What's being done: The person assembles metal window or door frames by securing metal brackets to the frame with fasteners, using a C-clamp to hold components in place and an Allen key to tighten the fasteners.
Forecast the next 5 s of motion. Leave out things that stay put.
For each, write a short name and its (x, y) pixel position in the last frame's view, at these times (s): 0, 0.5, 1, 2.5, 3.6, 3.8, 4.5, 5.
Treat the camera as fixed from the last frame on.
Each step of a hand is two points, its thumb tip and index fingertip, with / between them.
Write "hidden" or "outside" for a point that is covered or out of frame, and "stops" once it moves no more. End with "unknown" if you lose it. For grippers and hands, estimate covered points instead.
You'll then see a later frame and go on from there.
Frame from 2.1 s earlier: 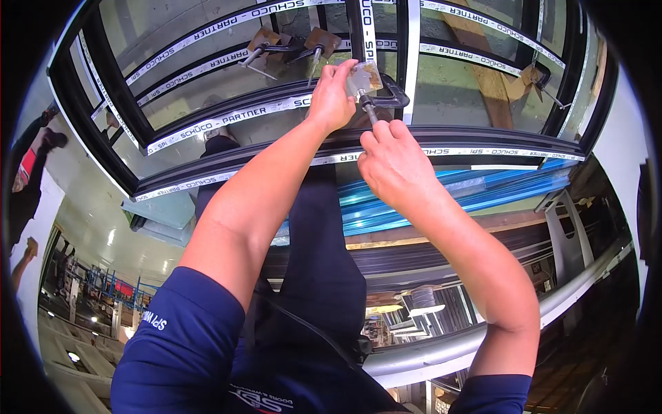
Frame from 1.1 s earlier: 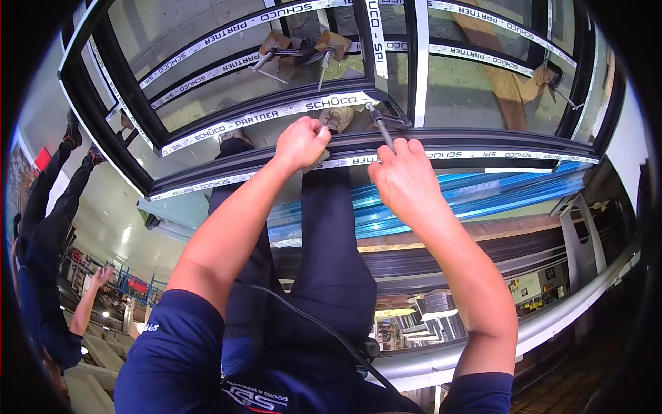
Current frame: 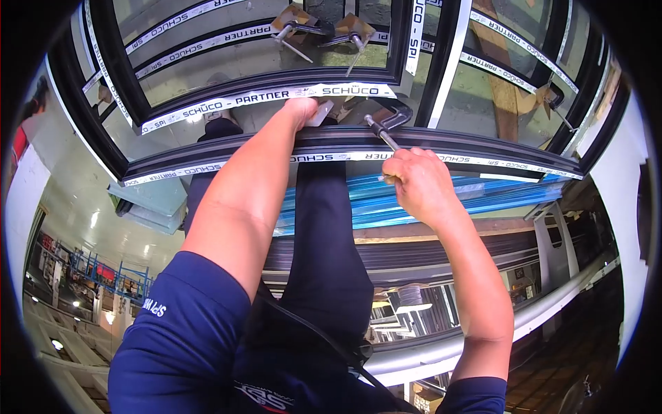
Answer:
black C-clamp with steel screw: (392, 118) (389, 128) (363, 157) hidden (101, 256) (114, 257) (150, 251) (162, 242)
small square protective pad: (321, 113) (309, 124) (303, 134) hidden hidden hidden hidden hidden
left hand: (321, 94)/(324, 102) (295, 105)/(292, 108) (290, 103)/(290, 113) (125, 238)/(119, 237) (111, 276)/(106, 267) (116, 268)/(115, 266) (153, 261)/(154, 258) (165, 247)/(167, 250)
right hand: (400, 177)/(393, 178) (409, 200)/(397, 195) (390, 237)/(380, 240) (160, 378)/(160, 371) (63, 271)/(53, 259) (87, 278)/(83, 267) (81, 228)/(82, 210) (82, 249)/(82, 235)

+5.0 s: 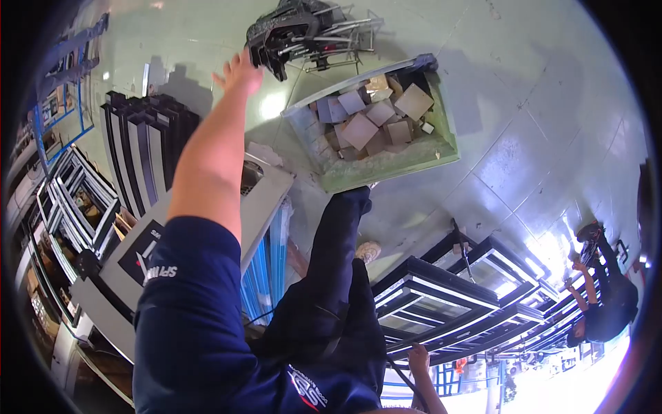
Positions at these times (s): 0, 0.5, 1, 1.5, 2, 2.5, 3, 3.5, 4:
left hand: (260, 67)/(245, 48) (353, 282)/(343, 253) (368, 365)/(371, 346) (407, 371)/(417, 361) (348, 373)/(355, 366) (328, 350)/(340, 336) (342, 346)/(353, 332) (341, 354)/(341, 347) (335, 382)/(339, 376)
right hand: (410, 351)/(412, 345) (381, 362)/(380, 355) (330, 370)/(335, 365) (293, 355)/(296, 350) (318, 361)/(320, 356) (319, 352)/(323, 344) (327, 349)/(330, 340) (318, 359)/(319, 350) (295, 360)/(295, 354)

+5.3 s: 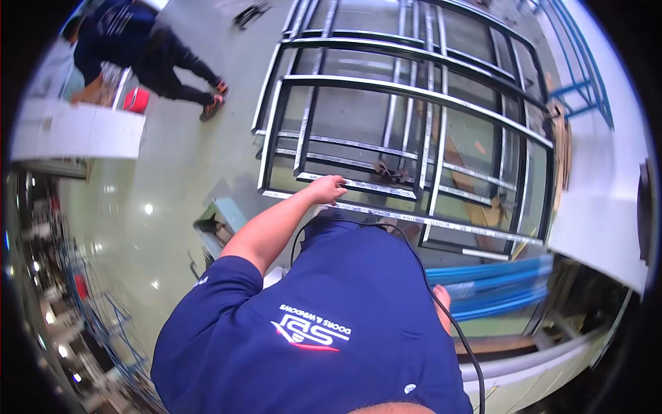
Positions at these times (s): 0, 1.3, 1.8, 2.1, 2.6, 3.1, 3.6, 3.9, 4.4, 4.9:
left hand: (345, 191)/(343, 183) (203, 195)/(205, 196) (158, 154)/(161, 153) (157, 113)/(163, 109) (157, 101)/(160, 104) (183, 17)/(186, 18) outside outside outside outside
right hand: (434, 287)/(435, 282) (313, 145)/(316, 142) (219, 122)/(223, 121) (234, 132)/(240, 137) (230, 36)/(234, 37) (197, 20)/(203, 27) outside/(219, 1) outside outside outside

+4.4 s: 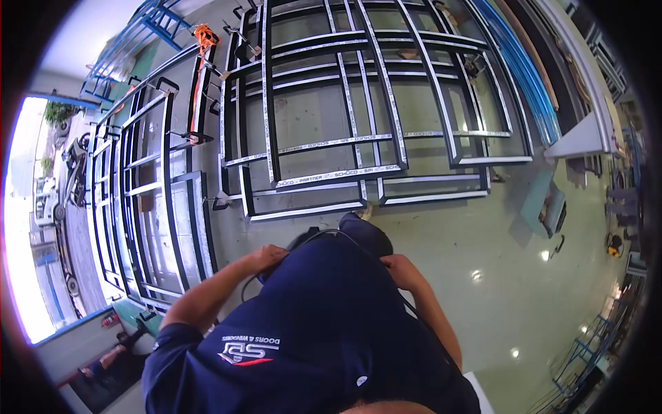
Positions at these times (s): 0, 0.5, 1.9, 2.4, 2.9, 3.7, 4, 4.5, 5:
left hand: (290, 254)/(291, 256) (229, 204)/(226, 204) (229, 52)/(230, 58) (234, 53)/(236, 60) (226, 27)/(226, 33) (233, 54)/(236, 59) (237, 52)/(245, 61) (240, 53)/(246, 59) (243, 55)/(247, 61)
right hand: (377, 265)/(379, 269) (388, 242)/(388, 245) (399, 56)/(402, 64) outside/(333, 0) outside (240, 39)/(242, 37) (237, 40)/(236, 42) (245, 33)/(245, 36) (239, 35)/(241, 37)

